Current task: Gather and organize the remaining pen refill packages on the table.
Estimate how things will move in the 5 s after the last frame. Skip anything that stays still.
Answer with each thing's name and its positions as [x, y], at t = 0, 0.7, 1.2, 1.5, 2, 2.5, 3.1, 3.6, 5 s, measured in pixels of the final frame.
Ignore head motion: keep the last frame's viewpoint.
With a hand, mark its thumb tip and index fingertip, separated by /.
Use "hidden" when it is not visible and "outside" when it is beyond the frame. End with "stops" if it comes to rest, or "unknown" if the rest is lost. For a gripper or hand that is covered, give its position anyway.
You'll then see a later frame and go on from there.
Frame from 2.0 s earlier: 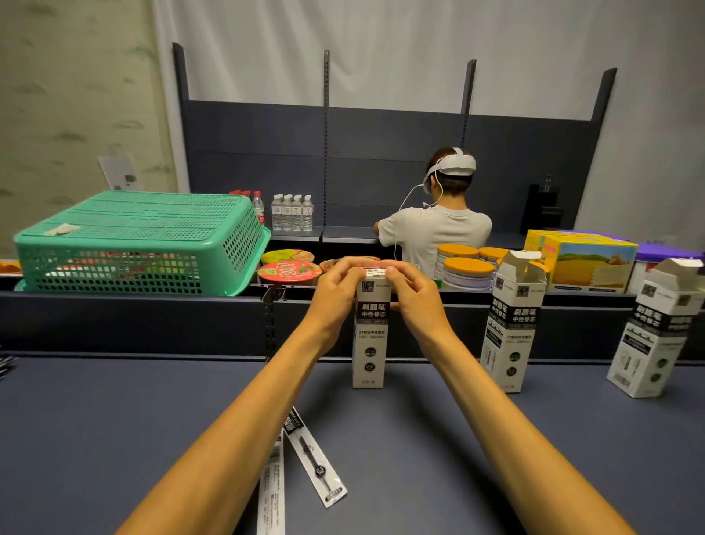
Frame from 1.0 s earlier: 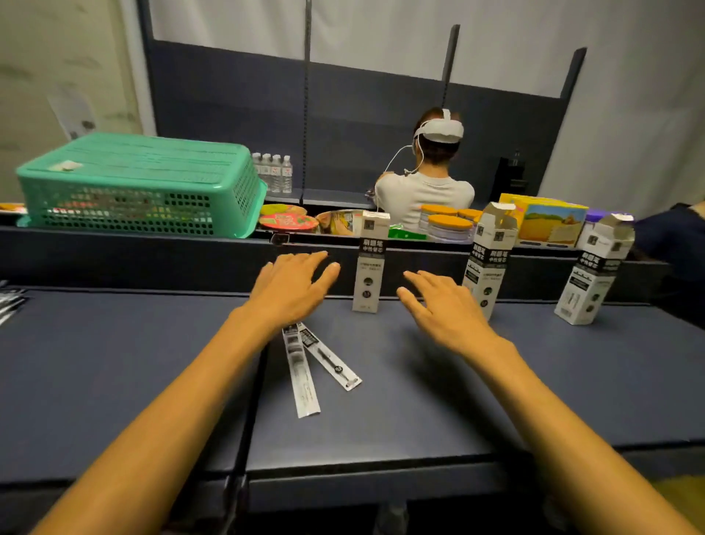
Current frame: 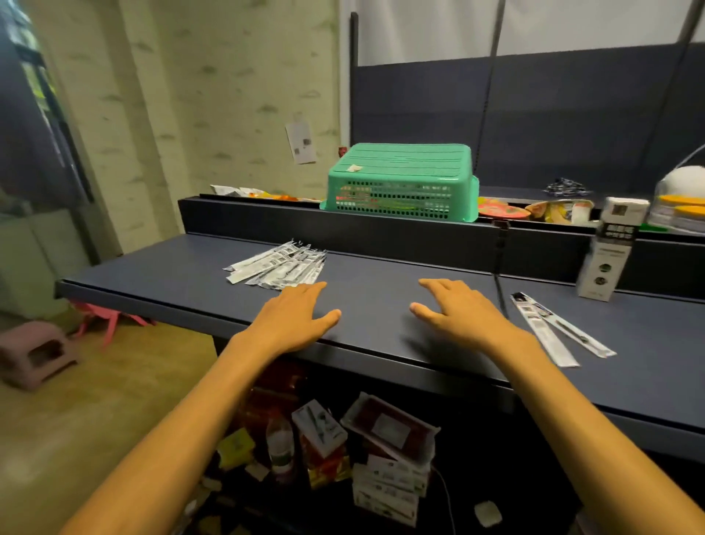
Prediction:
pile of pen refill packages: [281, 267] [316, 284] [318, 287] [315, 290] [308, 285] [312, 261] [312, 242] [396, 269] [638, 315]
left hand: [339, 311]/[325, 277] [278, 255]/[255, 245] [302, 267]/[282, 254] [305, 263]/[282, 255] [283, 272]/[270, 262] [268, 261]/[269, 248] [259, 249]/[263, 234] [337, 277]/[349, 261] [649, 323]/[652, 295]
right hand: [411, 305]/[420, 278] [334, 258]/[350, 242] [336, 249]/[351, 234] [341, 243]/[357, 229] [332, 246]/[351, 233] [326, 247]/[347, 235] [334, 269]/[354, 254] [408, 301]/[429, 273] outside

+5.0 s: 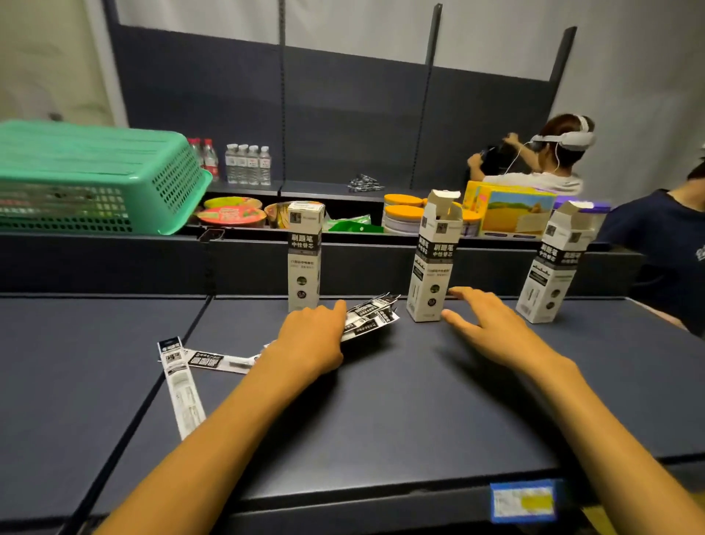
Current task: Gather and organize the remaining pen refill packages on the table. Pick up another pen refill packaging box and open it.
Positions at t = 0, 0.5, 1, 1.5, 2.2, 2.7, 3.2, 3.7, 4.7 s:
white and black pen refill box: [434, 259] [434, 259] [434, 259] [434, 259] [355, 227] [303, 239] [313, 248] [315, 252] [312, 255]
pile of pen refill packages: [352, 322] [366, 325] [355, 362] stops
left hand: [333, 343]/[338, 311] [400, 347]/[350, 301] [420, 336]/[370, 284] [442, 282]/[413, 247] [360, 268]/[338, 209] [312, 281]/[283, 233] [316, 293]/[295, 243] [314, 295]/[296, 247] [311, 297]/[291, 248]
right hand: [442, 311]/[448, 286] [468, 301]/[463, 277] [467, 292]/[461, 266] [464, 289]/[465, 261] [429, 289]/[430, 263] [372, 310]/[359, 290] [367, 324]/[350, 310] [382, 323]/[366, 309] [383, 322]/[366, 309]

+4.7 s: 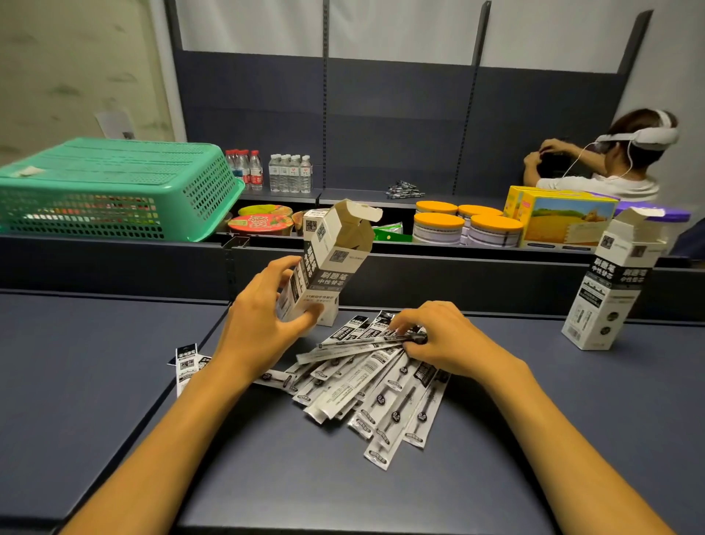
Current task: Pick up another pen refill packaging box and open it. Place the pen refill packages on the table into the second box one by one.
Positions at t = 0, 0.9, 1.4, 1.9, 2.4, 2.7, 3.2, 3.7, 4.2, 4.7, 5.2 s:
small bunch of pen refill packages: [358, 346] [395, 298] [457, 228] [464, 195] [430, 216] [430, 232] [407, 238] [379, 247] hidden hidden hidden
right hand: [403, 340]/[385, 324] [425, 283]/[423, 281] [503, 216]/[494, 216] [507, 199]/[514, 188] [471, 216]/[467, 209] [483, 231]/[476, 218] [440, 230]/[440, 218] [379, 253]/[372, 248] [391, 252]/[377, 240] [393, 331]/[409, 329] [393, 338]/[409, 338]

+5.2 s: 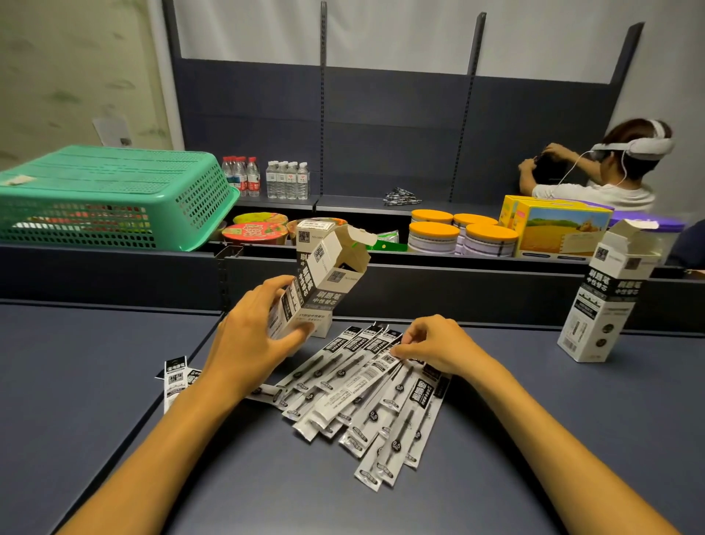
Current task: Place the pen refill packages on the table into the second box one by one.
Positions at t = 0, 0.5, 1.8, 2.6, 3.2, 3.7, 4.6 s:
small bunch of pen refill packages: [357, 384] [368, 378] [376, 371] [369, 377] [374, 357] [378, 350] [423, 245]
right hand: [387, 350]/[404, 350] [394, 345]/[401, 339] [400, 327]/[396, 320] [394, 355]/[387, 331] [388, 324]/[384, 331] [385, 327]/[381, 330] [420, 252]/[416, 248]

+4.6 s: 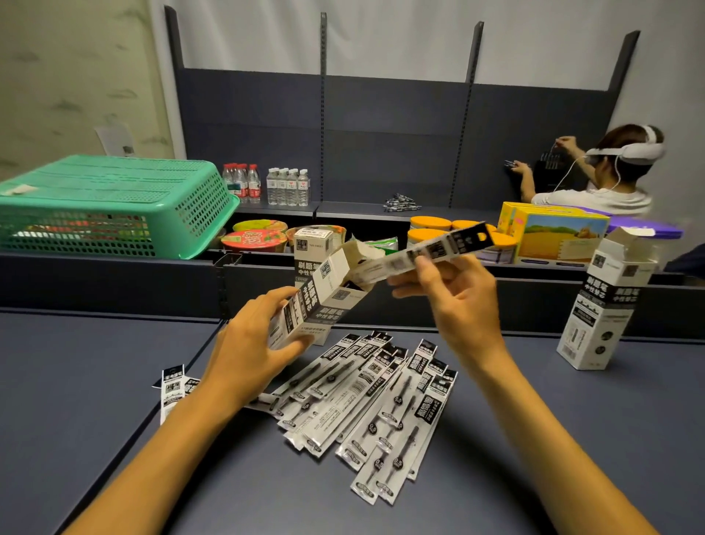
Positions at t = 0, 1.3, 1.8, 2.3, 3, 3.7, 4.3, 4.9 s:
small bunch of pen refill packages: [391, 403] [391, 403] [385, 408] [384, 407] [382, 384] [414, 297] [425, 263] [395, 283]
right hand: [416, 261]/[412, 257] [413, 328]/[418, 330] [401, 361]/[417, 353] [405, 384]/[420, 365] [403, 335]/[401, 337] [454, 282]/[455, 270] [471, 250]/[481, 241] [399, 289]/[403, 275]

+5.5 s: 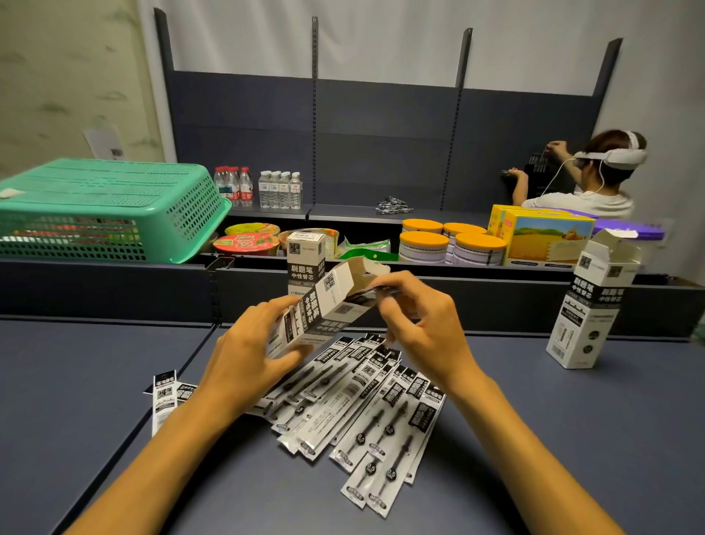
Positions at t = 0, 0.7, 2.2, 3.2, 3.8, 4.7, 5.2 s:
small bunch of pen refill packages: [408, 446] [408, 446] [397, 433] [410, 331] [418, 281] [369, 294] hidden
right hand: [380, 294]/[366, 284] [397, 292]/[384, 275] [416, 407]/[407, 387] [448, 314]/[450, 307] [448, 272]/[455, 264] [377, 298]/[365, 273] [368, 306]/[353, 293]

